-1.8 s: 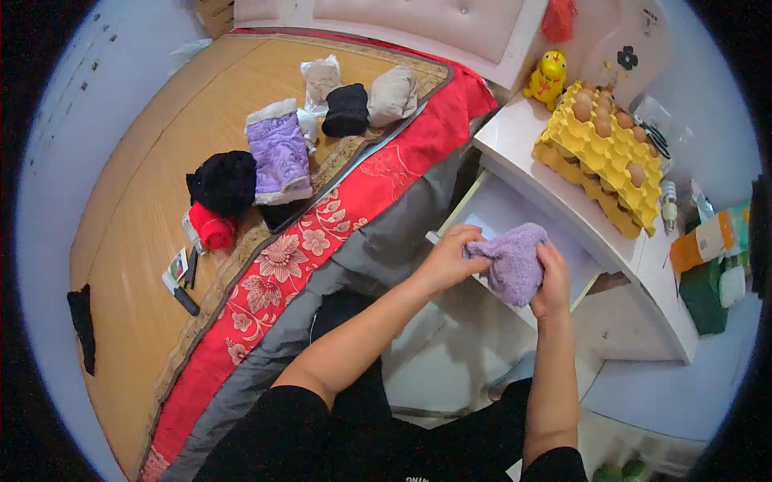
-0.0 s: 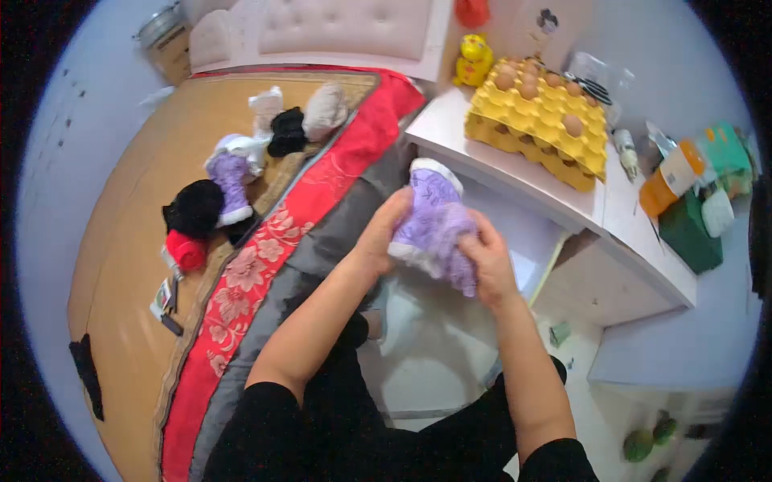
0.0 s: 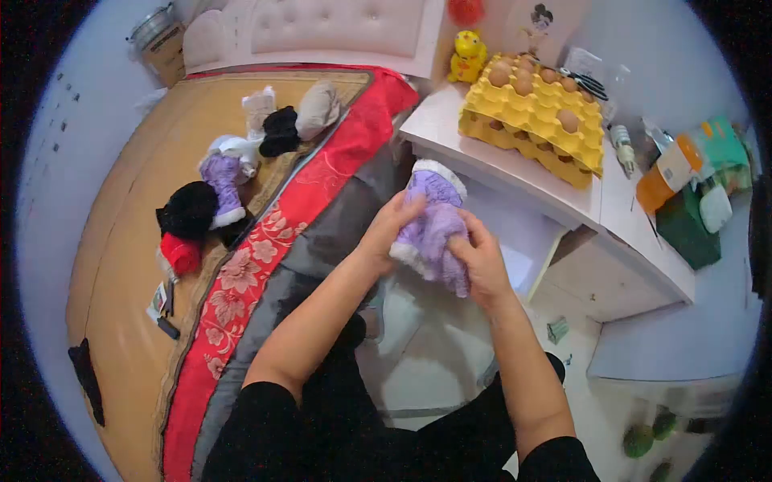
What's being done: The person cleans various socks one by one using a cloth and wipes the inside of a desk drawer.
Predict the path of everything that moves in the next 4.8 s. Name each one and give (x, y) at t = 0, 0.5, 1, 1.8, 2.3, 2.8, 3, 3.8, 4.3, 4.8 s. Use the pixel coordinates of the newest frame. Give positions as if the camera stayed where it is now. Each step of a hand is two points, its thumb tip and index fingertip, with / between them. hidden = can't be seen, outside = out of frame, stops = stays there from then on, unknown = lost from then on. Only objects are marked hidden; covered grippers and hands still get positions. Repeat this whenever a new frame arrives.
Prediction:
fluffy lilac cleaning cloth: (445, 241) (504, 205) (491, 207) (472, 258) (431, 259) (458, 234) (492, 221) (432, 308) (404, 324) (421, 298)
purple sleeve with white fur trim: (428, 207) (443, 247) (435, 250) (411, 211) (443, 227) (437, 268) (432, 239) (412, 212) (428, 240) (447, 212)
left hand: (411, 197)/(426, 189) (437, 246)/(443, 217) (430, 251)/(436, 225) (390, 203)/(400, 188) (423, 222)/(433, 223) (437, 257)/(444, 238) (424, 232)/(432, 217) (391, 198)/(405, 192) (424, 223)/(432, 221) (435, 206)/(437, 187)
right hand: (458, 235)/(453, 213) (504, 221)/(499, 203) (497, 228)/(491, 211) (469, 251)/(465, 241) (433, 268)/(438, 238) (477, 243)/(467, 221) (496, 239)/(490, 210) (436, 310)/(434, 300) (420, 326)/(418, 315) (436, 300)/(436, 295)

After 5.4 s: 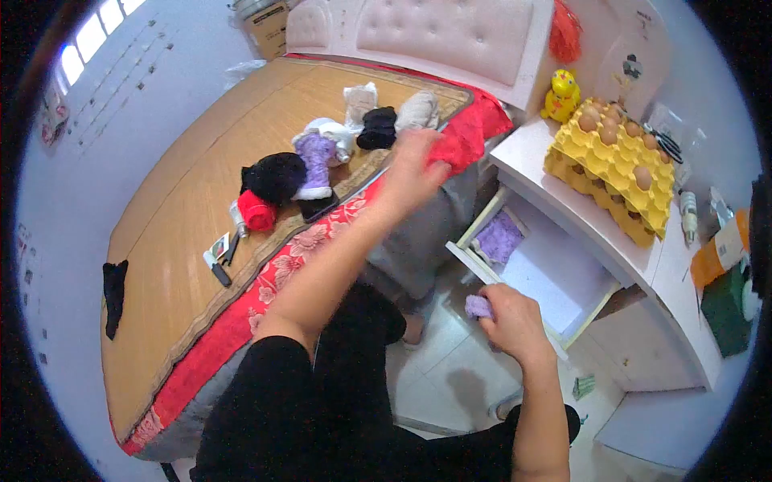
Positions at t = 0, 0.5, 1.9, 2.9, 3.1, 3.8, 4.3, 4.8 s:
fluffy lilac cleaning cloth: (479, 307) (483, 311) (492, 256) (565, 253) (469, 289) (453, 289) (510, 295) (522, 291)
purple sleeve with white fur trim: (315, 164) (290, 155) (482, 279) (490, 263) (491, 257) (473, 256) (466, 299) (472, 261)
left hand: (442, 167)/(437, 138) (292, 150)/(283, 148) (493, 267)/(507, 251) (485, 260)/(501, 237) (482, 260)/(497, 237) (469, 238)/(481, 242) (475, 302)/(492, 274) (476, 244)/(481, 228)
right hand: (485, 315)/(489, 300) (491, 320)/(489, 304) (525, 269)/(513, 247) (571, 275)/(567, 249) (492, 308)/(472, 289) (460, 301)/(472, 275) (510, 297)/(514, 264) (533, 299)/(529, 278)

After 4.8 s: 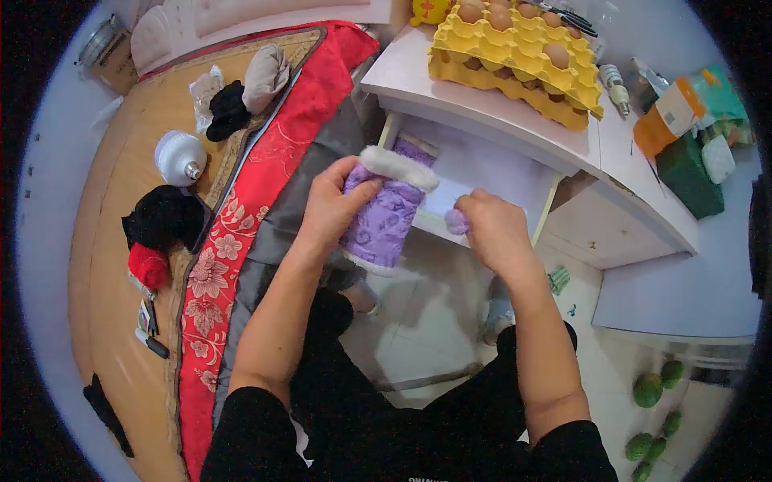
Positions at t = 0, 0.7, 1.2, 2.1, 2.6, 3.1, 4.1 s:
fluffy lilac cleaning cloth: (457, 222) (402, 250) (451, 224) (495, 248) (497, 249) (470, 242) (597, 196)
purple sleeve with white fur trim: (415, 149) (415, 149) (415, 149) (415, 149) (415, 149) (415, 149) (462, 166)
purple sleeve with white fur trim: (385, 211) (394, 203) (404, 201) (442, 192) (462, 238) (434, 209) (588, 146)
left hand: (381, 190)/(381, 170) (385, 178)/(387, 171) (388, 194)/(397, 179) (387, 172)/(398, 168) (451, 226)/(443, 210) (420, 213)/(428, 202) (458, 179)/(444, 166)
right hand: (473, 226)/(460, 204) (429, 246)/(419, 225) (439, 210)/(436, 196) (485, 209)/(470, 184) (484, 232)/(474, 217) (466, 233)/(462, 212) (617, 165)/(609, 153)

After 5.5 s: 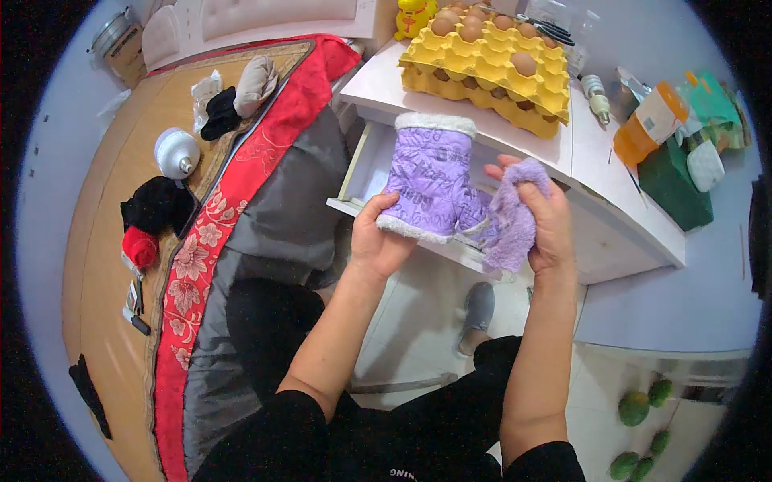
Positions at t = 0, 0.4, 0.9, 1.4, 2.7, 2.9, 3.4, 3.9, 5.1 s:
fluffy lilac cleaning cloth: (511, 217) (485, 218) (510, 215) (464, 229) (573, 204) (570, 202) (492, 200) (394, 240) (378, 226)
purple sleeve with white fur trim: (428, 178) (434, 168) (400, 203) (427, 204) (475, 212) (475, 211) (464, 208) stops
rolled red socks: (140, 247) (140, 247) (140, 247) (140, 247) (140, 247) (140, 247) (140, 247) (140, 247) (281, 180)
left hand: (392, 194)/(414, 178) (395, 192)/(407, 177) (372, 199)/(374, 172) (404, 190)/(405, 167) (463, 237)/(475, 192) (466, 242)/(484, 194) (418, 222)/(421, 193) (203, 221)/(197, 218) (250, 195)/(259, 175)
right hand: (512, 185)/(500, 166) (475, 215)/(475, 182) (505, 194)/(506, 164) (458, 216)/(460, 195) (595, 175)/(589, 164) (592, 173)/(586, 162) (512, 169)/(488, 166) (388, 216)/(384, 219) (398, 189)/(379, 188)

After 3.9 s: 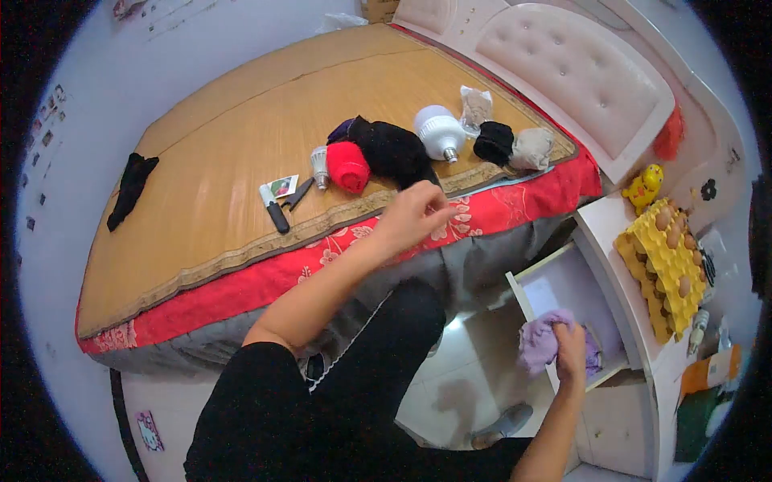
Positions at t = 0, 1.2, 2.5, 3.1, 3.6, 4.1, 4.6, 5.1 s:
fluffy lilac cleaning cloth: (543, 340) (546, 325) (549, 313) (569, 329) (583, 325) (482, 350) (547, 388) (527, 364)
rolled red socks: (347, 166) (538, 250) (592, 294) (600, 275) (595, 272) (597, 298) (585, 333) (587, 329)
left hand: (445, 214)/(440, 206) (502, 236)/(513, 227) (552, 305)/(567, 278) (562, 253)/(568, 265) (556, 250)/(562, 258) (562, 280)/(558, 279) (562, 324)/(557, 314) (572, 311)/(569, 293)
right hand: (554, 323)/(547, 322) (578, 313)/(564, 301) (557, 324)/(561, 306) (567, 339)/(576, 320) (579, 334)/(590, 316) (497, 354)/(496, 350) (521, 372)/(519, 368) (534, 371)/(533, 365)

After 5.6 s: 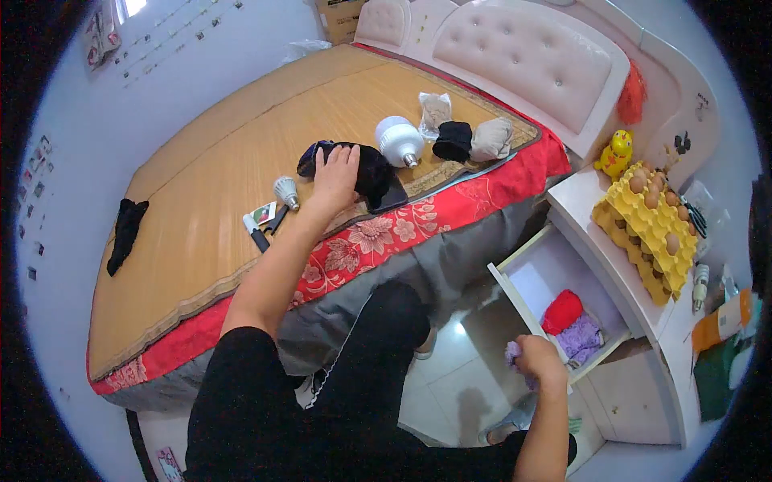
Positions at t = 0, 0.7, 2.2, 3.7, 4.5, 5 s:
fluffy lilac cleaning cloth: (514, 353) (570, 318) (544, 344) (588, 315) (540, 297) (582, 290)
black fuzzy garment with checked trim: (359, 170) (530, 244) (535, 274) (546, 299) (548, 283) (535, 281)
left hand: (352, 183)/(360, 148) (511, 225)/(517, 219) (529, 246)/(537, 245) (524, 292)/(546, 274) (540, 272)/(544, 269) (528, 251)/(533, 256)
right hand: (523, 357)/(521, 351) (587, 303)/(582, 294) (546, 328)/(553, 290) (589, 322)/(590, 301) (546, 314)/(549, 294) (568, 312)/(574, 292)

